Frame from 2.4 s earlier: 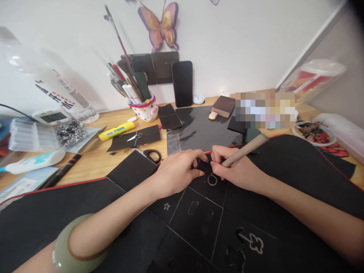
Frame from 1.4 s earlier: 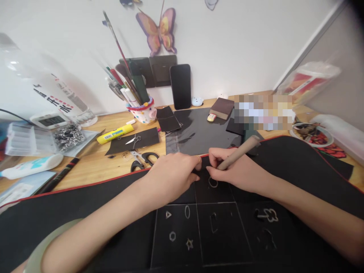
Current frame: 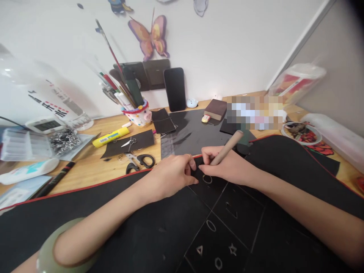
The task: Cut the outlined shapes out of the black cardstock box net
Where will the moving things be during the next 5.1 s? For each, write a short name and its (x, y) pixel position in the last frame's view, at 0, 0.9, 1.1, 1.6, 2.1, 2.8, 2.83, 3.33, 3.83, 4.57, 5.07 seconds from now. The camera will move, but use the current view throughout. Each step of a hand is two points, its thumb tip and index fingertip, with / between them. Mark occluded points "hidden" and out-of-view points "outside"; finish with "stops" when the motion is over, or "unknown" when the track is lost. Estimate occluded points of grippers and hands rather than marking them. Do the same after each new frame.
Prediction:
black cardstock box net: (237, 212) (236, 212) (237, 212) (236, 211) (236, 211) (225, 191) (226, 193) (229, 195) (219, 139) (208, 148) (202, 145)
beige pen-style craft knife: (224, 151) (224, 152) (224, 152) (224, 151) (225, 150) (242, 159) (243, 161) (239, 175) (228, 178) (222, 194) (325, 106)
left hand: (198, 179)/(194, 171) (199, 176)/(193, 172) (198, 176)/(193, 172) (197, 176)/(193, 172) (196, 175)/(192, 173) (198, 150)/(192, 155) (199, 150)/(192, 155) (210, 162)/(203, 154) (204, 150)/(198, 145) (200, 153)/(198, 150) (205, 164)/(193, 169)
right hand: (204, 168)/(213, 167) (200, 171)/(212, 168) (201, 170)/(212, 168) (202, 167)/(213, 166) (202, 165)/(213, 164) (212, 144)/(209, 141) (212, 144)/(209, 141) (217, 146)/(212, 135) (215, 157)/(210, 143) (212, 177)/(206, 184) (243, 119)/(230, 121)

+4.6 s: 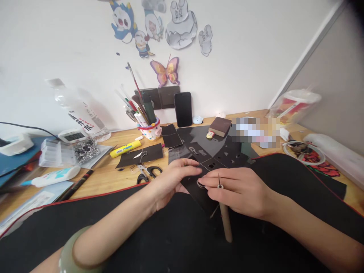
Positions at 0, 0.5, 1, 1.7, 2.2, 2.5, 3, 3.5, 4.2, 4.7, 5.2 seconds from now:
black cardstock box net: (212, 164) (206, 161) (186, 164) (196, 168) (196, 168) (196, 168) (201, 175) stops
beige pen-style craft knife: (224, 209) (298, 140) (340, 191) (299, 240) (291, 251) (244, 244) (253, 183) (239, 178) (246, 191) stops
left hand: (204, 169)/(203, 166) (209, 179)/(198, 183) (198, 197)/(195, 218) (132, 227)/(137, 192) (123, 193)/(134, 174) (199, 235)/(203, 216) (216, 247)/(218, 222) (214, 246)/(214, 226) (214, 248)/(215, 228) (209, 245)/(216, 227) (210, 251)/(215, 227)
right hand: (215, 191)/(209, 198) (239, 143)/(229, 143) (270, 165)/(272, 148) (266, 220)/(250, 199) (252, 228)/(238, 211) (226, 226)/(213, 210) (220, 187)/(224, 195) (209, 191)/(219, 195) (213, 194)/(223, 201) (210, 193)/(222, 199) (209, 192)/(221, 199)

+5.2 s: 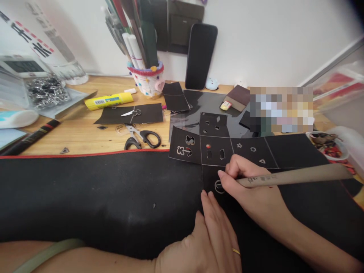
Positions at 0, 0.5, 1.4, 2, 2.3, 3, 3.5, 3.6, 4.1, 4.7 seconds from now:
beige pen-style craft knife: (284, 178) (282, 180) (283, 182) (284, 185) (288, 189) (282, 178) (277, 177) (280, 180) (283, 182) (275, 171)
left hand: (223, 246)/(225, 213) (226, 255)/(229, 213) (228, 256)/(230, 212) (232, 252)/(230, 214) (234, 252)/(232, 213) (229, 248)/(229, 211) (236, 254)/(231, 213) (236, 254)/(231, 212) (232, 255)/(230, 213) (234, 256)/(229, 213)
right hand: (221, 172)/(238, 185) (221, 173)/(238, 186) (223, 177)/(241, 187) (225, 179)/(240, 187) (224, 180)/(242, 191) (225, 177)/(242, 186) (224, 178)/(241, 187) (224, 179)/(241, 188) (225, 179)/(243, 188) (225, 178)/(240, 185)

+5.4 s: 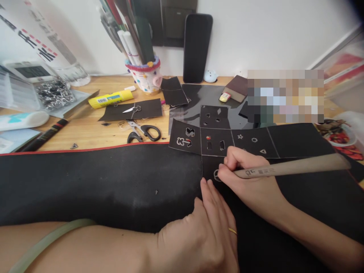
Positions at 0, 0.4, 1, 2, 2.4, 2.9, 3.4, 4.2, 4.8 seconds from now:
black cardstock box net: (217, 142) (217, 143) (217, 142) (218, 141) (219, 140) (219, 140) (220, 141) (247, 216) (236, 224)
beige pen-style craft knife: (282, 168) (275, 160) (276, 160) (280, 172) (278, 171) (279, 170) (277, 167) hidden (241, 173)
left hand: (232, 233)/(227, 196) (229, 231)/(228, 197) (231, 231)/(228, 197) (227, 223)/(224, 195) (225, 227)/(225, 198) (224, 226)/(224, 200) (221, 227)/(225, 199) (177, 208)/(184, 205) (174, 220)/(190, 203)
right hand: (225, 167)/(239, 174) (224, 166)/(237, 172) (224, 168)/(239, 173) (225, 170)/(239, 174) (226, 171)/(240, 175) (225, 174)/(243, 176) (226, 175)/(246, 175) unknown

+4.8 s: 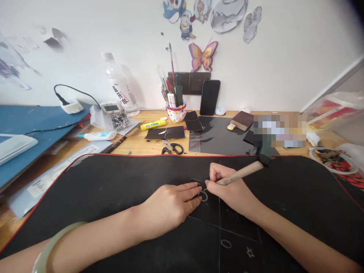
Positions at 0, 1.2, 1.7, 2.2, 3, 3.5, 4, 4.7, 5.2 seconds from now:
black cardstock box net: (234, 212) (230, 215) (230, 214) (230, 214) (228, 213) (227, 213) (228, 213) (238, 203) (222, 160)
beige pen-style craft knife: (236, 176) (236, 180) (240, 184) (243, 186) (248, 191) (250, 193) (246, 187) outside (351, 158)
left hand: (192, 205)/(202, 198) (189, 202)/(200, 198) (188, 203)/(199, 197) (187, 202)/(200, 197) (187, 202)/(199, 198) (187, 201)/(198, 197) (186, 200)/(200, 197) (210, 201)/(204, 189) (217, 181)/(214, 178)
right hand: (209, 182)/(219, 183) (207, 184)/(217, 185) (210, 184)/(219, 187) (211, 185)/(221, 187) (214, 188)/(223, 192) (214, 189)/(225, 194) (214, 189)/(224, 192) (286, 135)/(324, 153) (262, 147)/(288, 162)

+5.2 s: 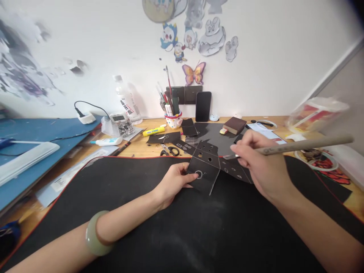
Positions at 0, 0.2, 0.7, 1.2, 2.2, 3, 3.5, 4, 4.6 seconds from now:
black cardstock box net: (208, 158) (204, 160) (198, 169) (200, 170) (199, 169) (200, 169) (200, 168) (200, 164) (196, 177)
beige pen-style craft knife: (287, 149) (253, 162) (229, 171) (218, 174) (220, 176) (222, 178) (215, 172) (218, 169) (227, 165)
left hand: (203, 175)/(203, 174) (205, 181)/(203, 177) (196, 190)/(186, 189) (192, 203)/(197, 183) (190, 202)/(195, 185) (190, 202)/(195, 187) (190, 202)/(196, 188) (189, 155)/(186, 142) (173, 169)/(168, 168)
right hand: (234, 144)/(250, 155) (213, 161)/(226, 169) (201, 175)/(212, 177) (196, 182)/(205, 183) (199, 181)/(205, 182) (202, 182)/(208, 184) (200, 181)/(205, 181) (202, 167)/(211, 177) (206, 167)/(215, 171)

